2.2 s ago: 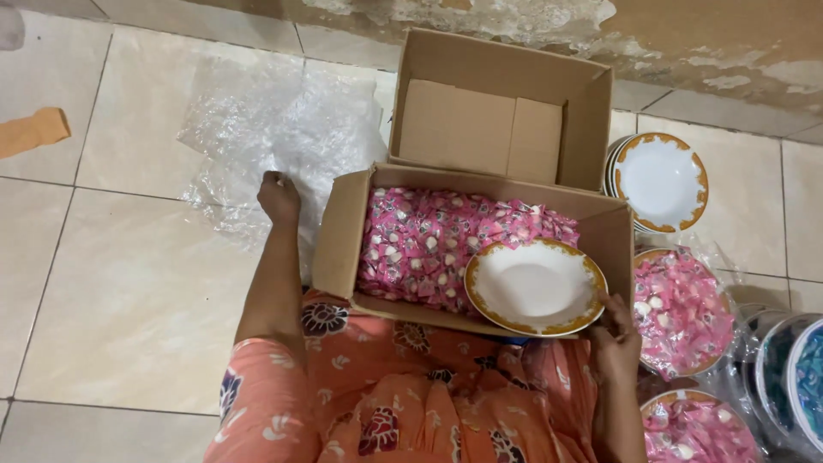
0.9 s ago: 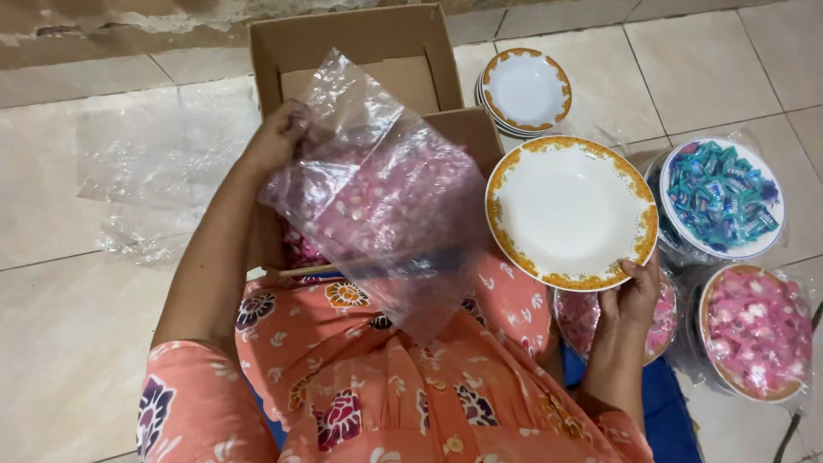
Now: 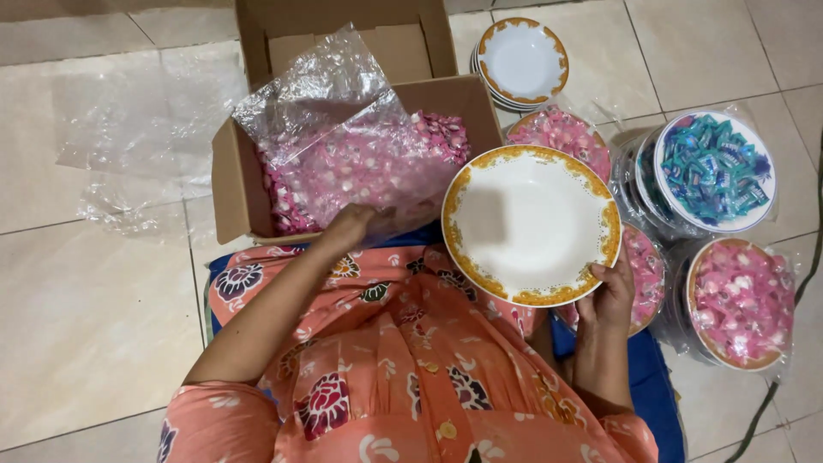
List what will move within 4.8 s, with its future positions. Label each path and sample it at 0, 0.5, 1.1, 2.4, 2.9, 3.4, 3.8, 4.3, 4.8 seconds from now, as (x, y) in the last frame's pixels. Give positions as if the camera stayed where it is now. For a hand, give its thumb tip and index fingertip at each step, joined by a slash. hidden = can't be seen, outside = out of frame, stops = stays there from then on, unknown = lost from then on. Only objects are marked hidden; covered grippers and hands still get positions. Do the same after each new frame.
white plate with gold rim: (531, 225) (473, 249) (421, 223) (373, 196) stops
clear plastic bag: (345, 148) (381, 165) (374, 165) (382, 237) (378, 233) (380, 227) (384, 228) (381, 223) (378, 215)
left hand: (380, 218)/(391, 227) (406, 229)/(417, 206) (384, 247)/(333, 234) (335, 316)/(306, 278) (302, 263)/(306, 255) (304, 258)/(309, 260) (326, 273)/(318, 254) (316, 246)/(317, 240) (302, 234)/(307, 232)
right hand: (593, 266)/(610, 223) (542, 271)/(547, 229) (467, 256)/(487, 225) (475, 273)/(472, 254) (456, 282)/(454, 280) (454, 224)/(458, 215) (454, 232)/(455, 224) (449, 254)/(445, 251) (440, 206)/(437, 196)

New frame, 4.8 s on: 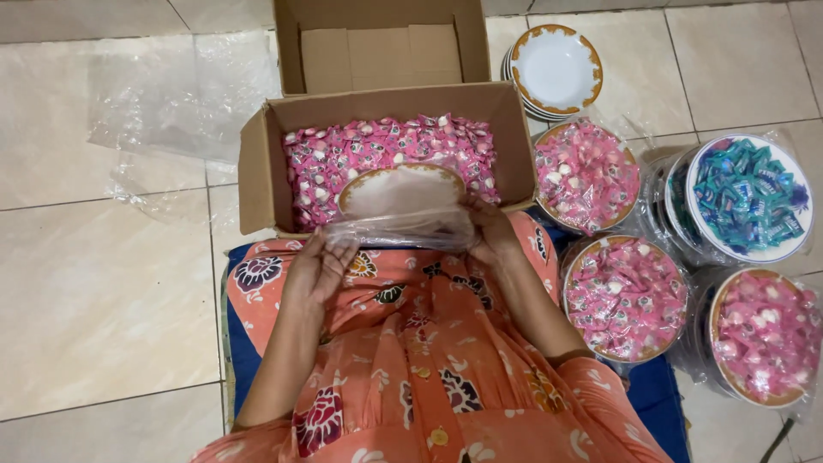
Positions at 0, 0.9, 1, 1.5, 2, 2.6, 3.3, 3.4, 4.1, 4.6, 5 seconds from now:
white plate with gold rim: (401, 195) (403, 196) (403, 196) (398, 196) (403, 195) (399, 197) (398, 196) (399, 195) (394, 157) (389, 171) (389, 171)
clear plastic bag: (400, 216) (405, 217) (405, 215) (400, 214) (406, 207) (406, 208) (399, 203) (400, 200) (396, 168) (389, 179) (389, 179)
left hand: (324, 229)/(328, 228) (343, 229)/(341, 212) (346, 222)/(346, 209) (336, 221)/(344, 222) (361, 234)/(350, 219) (346, 207)/(349, 204) (355, 202)/(352, 212) (352, 192)/(341, 199) (339, 166)/(341, 179) (318, 173)/(305, 162) (326, 223)/(324, 216)
right hand: (463, 211)/(461, 201) (466, 245)/(468, 235) (468, 240)/(466, 232) (460, 198)/(455, 185) (463, 186)/(478, 173) (472, 212)/(472, 201) (452, 180)/(461, 191) (444, 175)/(457, 184) (447, 158)/(449, 165) (461, 145)/(460, 127) (468, 211)/(467, 204)

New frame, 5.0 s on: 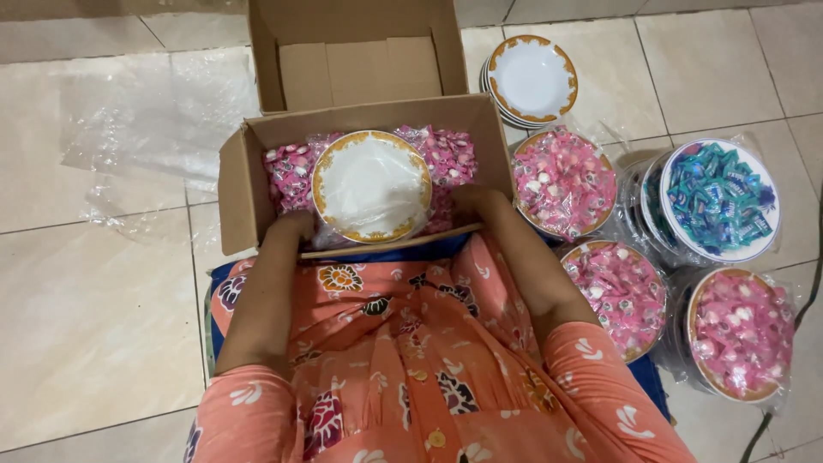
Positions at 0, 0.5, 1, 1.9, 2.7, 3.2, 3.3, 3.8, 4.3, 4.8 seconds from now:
handful of pink candies: hidden hidden (348, 225) (374, 197) (361, 201) (361, 201) (361, 201) (361, 201) hidden hidden
handful of pink candies: hidden hidden (458, 200) (392, 197) (385, 201) (385, 201) (385, 201) (385, 201) hidden hidden
handful of pink candies: hidden hidden hidden hidden hidden (455, 188) (457, 185) (463, 183) (395, 204) hidden
handful of pink candies: hidden hidden hidden hidden hidden hidden (303, 201) (291, 190) (365, 207) hidden
left hand: (310, 239)/(308, 231) (295, 208)/(296, 211) (346, 226)/(354, 219) (363, 199)/(377, 180) (314, 231)/(313, 235) (296, 212)/(299, 206) (300, 210)/(301, 199) (291, 197)/(288, 184) (360, 219)/(367, 196) (314, 246)/(310, 236)
right hand: (452, 222)/(450, 214) (458, 217)/(449, 208) (453, 212)/(452, 206) (400, 202)/(387, 184) (445, 222)/(439, 213) (450, 193)/(445, 185) (450, 188)/(446, 183) (459, 184)/(455, 179) (402, 206)/(397, 193) (433, 234)/(430, 222)

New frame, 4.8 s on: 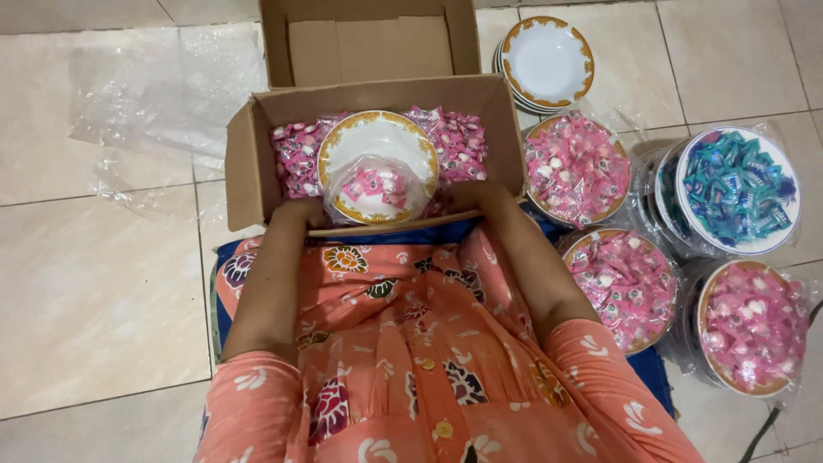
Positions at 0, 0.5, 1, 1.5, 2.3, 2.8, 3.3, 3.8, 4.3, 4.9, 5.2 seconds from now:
handful of pink candies: hidden hidden (471, 174) (395, 185) hidden hidden hidden hidden hidden hidden hidden
left hand: (319, 227)/(316, 217) (306, 217)/(315, 188) (304, 216)/(317, 207) (371, 195)/(363, 164) (338, 229)/(328, 220) (309, 198)/(309, 205) (308, 180)/(302, 180) (384, 192)/(378, 158) (329, 229)/(318, 217) (312, 199)/(314, 204) (306, 182)/(303, 176)
right hand: (439, 219)/(436, 207) (474, 202)/(453, 185) (471, 177)/(465, 163) (389, 191)/(386, 172) (447, 215)/(434, 209) (449, 206)/(449, 199) (447, 182)/(443, 172) (402, 187)/(393, 170) (455, 194)/(442, 158) (459, 179)/(449, 168) (460, 168)/(455, 158)

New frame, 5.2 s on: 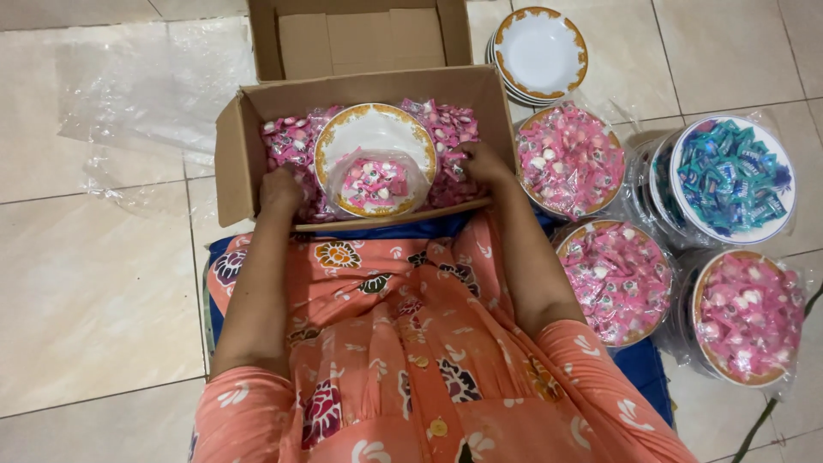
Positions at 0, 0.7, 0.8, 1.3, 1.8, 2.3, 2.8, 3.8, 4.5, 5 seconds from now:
handful of pink candies: hidden hidden hidden hidden hidden (328, 173) (376, 177) hidden hidden hidden
left hand: (300, 180)/(297, 174) (372, 189)/(374, 156) (366, 188)/(374, 171) (327, 225)/(322, 213) (315, 199)/(310, 190) (333, 192)/(346, 181) (367, 188)/(379, 166) (319, 225)/(318, 212) (313, 215)/(304, 208) (303, 189)/(303, 168)
right hand: (455, 164)/(450, 154) (403, 185)/(392, 164) (408, 173)/(395, 159) (443, 210)/(439, 206) (458, 186)/(444, 173) (461, 155)/(464, 138) (418, 182)/(418, 149) (435, 216)/(437, 206) (448, 202)/(453, 194) (453, 168)/(450, 162)

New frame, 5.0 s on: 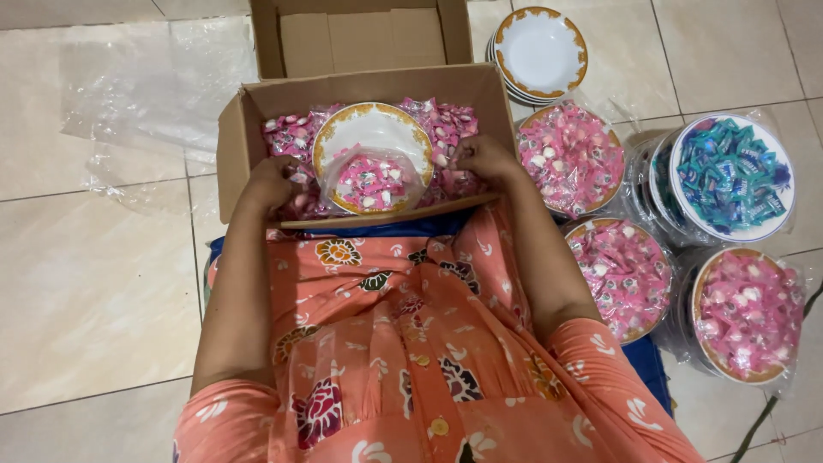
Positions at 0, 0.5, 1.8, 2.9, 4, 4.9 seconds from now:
left hand: (302, 188)/(302, 167) (367, 212)/(370, 207) (315, 221)/(311, 208) (318, 181)/(325, 160) (328, 229)/(313, 222) (318, 228)/(314, 218)
right hand: (451, 167)/(449, 161) (381, 208)/(367, 197) (453, 199)/(450, 196) (445, 152)/(439, 145) (448, 208)/(440, 192) (478, 163)/(465, 149)

